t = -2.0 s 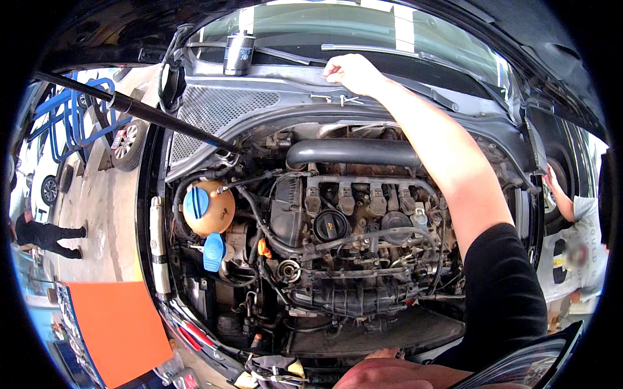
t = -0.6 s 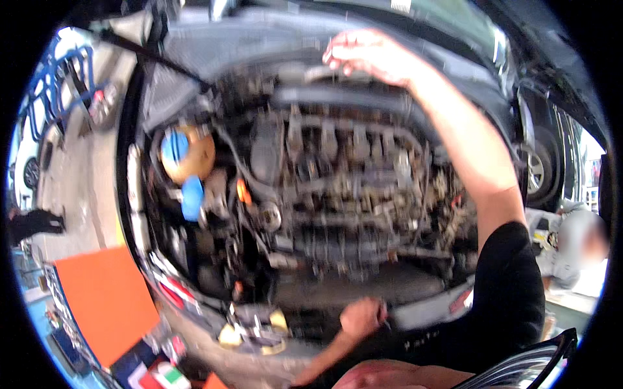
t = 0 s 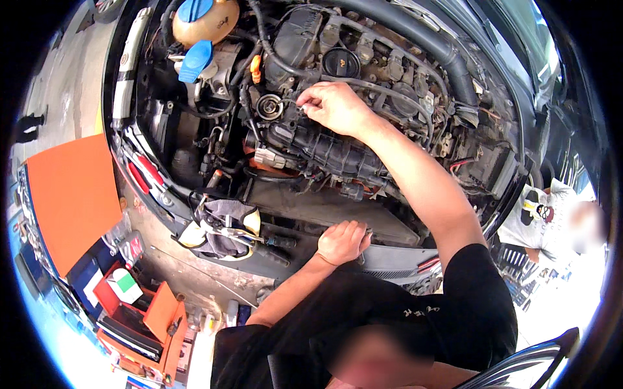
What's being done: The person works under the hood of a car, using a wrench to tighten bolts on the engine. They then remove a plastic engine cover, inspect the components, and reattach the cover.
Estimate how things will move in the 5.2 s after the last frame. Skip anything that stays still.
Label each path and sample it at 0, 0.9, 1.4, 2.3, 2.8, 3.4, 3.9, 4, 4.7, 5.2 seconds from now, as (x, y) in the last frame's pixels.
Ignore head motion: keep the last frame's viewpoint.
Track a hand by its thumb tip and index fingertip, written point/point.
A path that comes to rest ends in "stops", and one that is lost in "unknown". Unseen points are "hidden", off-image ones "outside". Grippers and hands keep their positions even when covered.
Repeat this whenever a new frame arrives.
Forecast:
right hand: (307, 110)/(302, 104) (305, 110)/(306, 108) (306, 113)/(317, 109) (298, 107)/(317, 112) (298, 111)/(320, 115) (301, 112)/(319, 110) (299, 98)/(328, 105) (317, 35)/(343, 44) outside outside

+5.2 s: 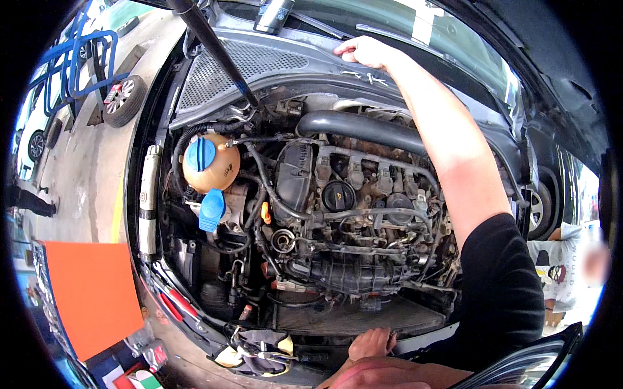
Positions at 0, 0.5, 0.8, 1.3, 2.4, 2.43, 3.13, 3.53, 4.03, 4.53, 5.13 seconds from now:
silver socket wrench: hidden hidden hidden hidden (390, 386) (393, 378) (410, 324) (367, 288) (367, 293) (376, 287) (378, 285)
left hand: (394, 336)/(388, 329) (393, 335)/(387, 329) (393, 334)/(387, 329) (391, 332)/(383, 331) (370, 364)/(378, 364) (370, 364)/(378, 364) (372, 361)/(372, 358) (363, 361)/(362, 360) (366, 364)/(364, 363) (369, 367)/(367, 365) (372, 376)/(369, 372)
right hand: (342, 59)/(335, 54) (352, 48)/(345, 44) (348, 52)/(340, 46) (405, 112)/(396, 110) outside/(394, 386) outside/(393, 387) (432, 328)/(418, 317) (380, 284)/(373, 283) (386, 287)/(377, 287) (397, 287)/(386, 284) (401, 285)/(391, 282)

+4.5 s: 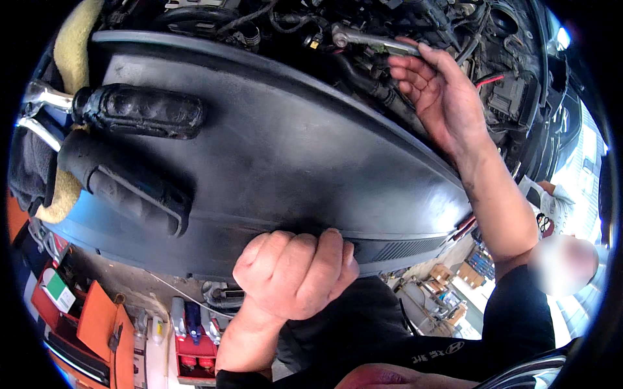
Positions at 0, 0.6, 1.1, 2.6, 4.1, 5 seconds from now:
silver socket wrench: (378, 42) (381, 41) (373, 37) (371, 33) (331, 10) hidden
left hand: (337, 243)/(333, 233) (336, 272)/(330, 257) (338, 293)/(333, 277) (331, 285)/(320, 278) (333, 261)/(323, 265) (328, 267)/(319, 270)
right hand: (428, 48)/(399, 44) (432, 53)/(407, 47) (459, 52)/(447, 50) (453, 43)/(430, 38) (358, 13)/(328, 25) (294, 2)/(283, 15)

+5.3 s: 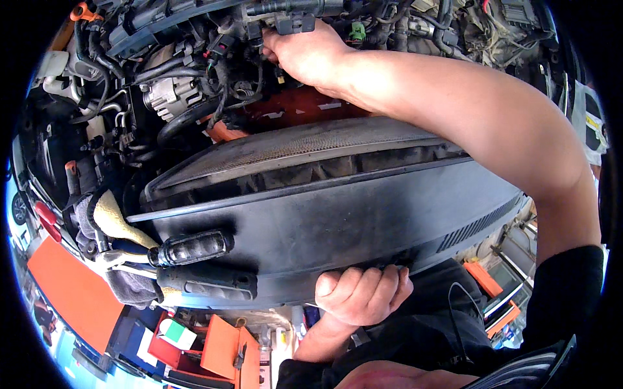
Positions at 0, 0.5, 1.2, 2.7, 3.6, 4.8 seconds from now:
silver socket wrench: hidden hidden (404, 48) (308, 311) (355, 307) (313, 316)
left hand: (396, 269)/(387, 273) (392, 271)/(384, 274) (375, 279)/(374, 256) (336, 327)/(334, 288) (357, 309)/(360, 285) (336, 315)/(344, 289)
right hand: (255, 38)/(263, 43) (264, 51)/(266, 43) (471, 25)/(439, 29) (247, 74)/(257, 69) (296, 72)/(300, 65) (264, 71)/(262, 61)

